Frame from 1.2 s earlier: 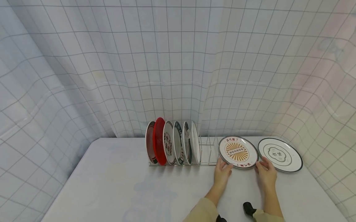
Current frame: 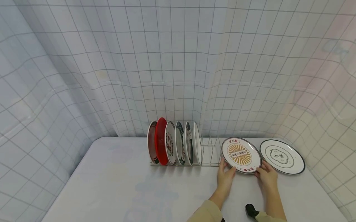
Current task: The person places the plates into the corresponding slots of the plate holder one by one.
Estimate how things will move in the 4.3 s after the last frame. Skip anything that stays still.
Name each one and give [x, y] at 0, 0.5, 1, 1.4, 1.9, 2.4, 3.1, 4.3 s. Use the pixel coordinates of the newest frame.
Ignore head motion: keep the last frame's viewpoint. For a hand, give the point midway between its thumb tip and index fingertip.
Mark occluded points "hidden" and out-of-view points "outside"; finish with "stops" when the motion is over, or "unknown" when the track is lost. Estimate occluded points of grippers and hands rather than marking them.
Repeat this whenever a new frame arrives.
white plate with orange sunburst: [241, 155] [244, 152] [241, 150] [233, 145] [217, 142] [205, 141] [200, 142] [202, 141]
left hand: [224, 162] [226, 157] [224, 154] [217, 152] [203, 150] [192, 149] [187, 149] [192, 147]
right hand: [255, 165] [257, 166] [252, 162] [246, 157] [235, 150] [220, 147] [214, 146] [214, 146]

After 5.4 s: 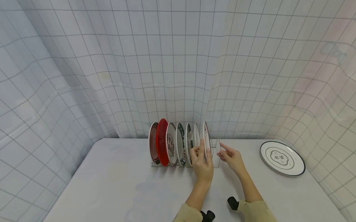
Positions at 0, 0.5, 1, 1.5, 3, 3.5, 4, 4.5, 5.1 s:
left hand: [199, 144] [201, 143] [203, 144] [206, 142] [201, 141] [204, 144] [215, 152] [232, 157] [239, 161]
right hand: [214, 147] [214, 147] [214, 147] [214, 147] [214, 147] [215, 147] [228, 149] [266, 156] [288, 167]

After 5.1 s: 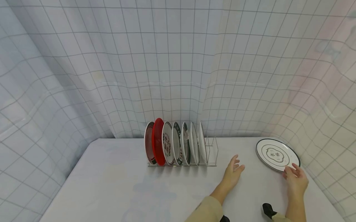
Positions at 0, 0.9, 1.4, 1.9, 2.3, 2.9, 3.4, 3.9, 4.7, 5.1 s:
white plate with black line drawing: [278, 155] [278, 156] [267, 163] [262, 166] [260, 167] [252, 166] [247, 161] [236, 155] [214, 146] [206, 141]
left hand: [235, 159] [235, 162] [235, 165] [235, 167] [238, 169] [233, 164] [229, 156] [218, 150] [199, 144] [191, 140]
right hand: [284, 164] [289, 170] [281, 172] [276, 173] [270, 174] [264, 178] [257, 174] [248, 169] [223, 156] [217, 150]

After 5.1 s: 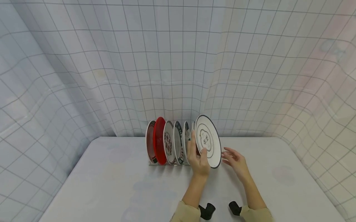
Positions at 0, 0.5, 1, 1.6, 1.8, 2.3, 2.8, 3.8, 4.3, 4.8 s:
white plate with black line drawing: [208, 141] [207, 140] [211, 140] [212, 139] [213, 138] [213, 139] [215, 139] [217, 141] [214, 141] [213, 141]
left hand: [193, 140] [194, 138] [199, 139] [203, 137] [204, 137] [205, 137] [211, 137] [215, 138] [212, 137] [209, 137]

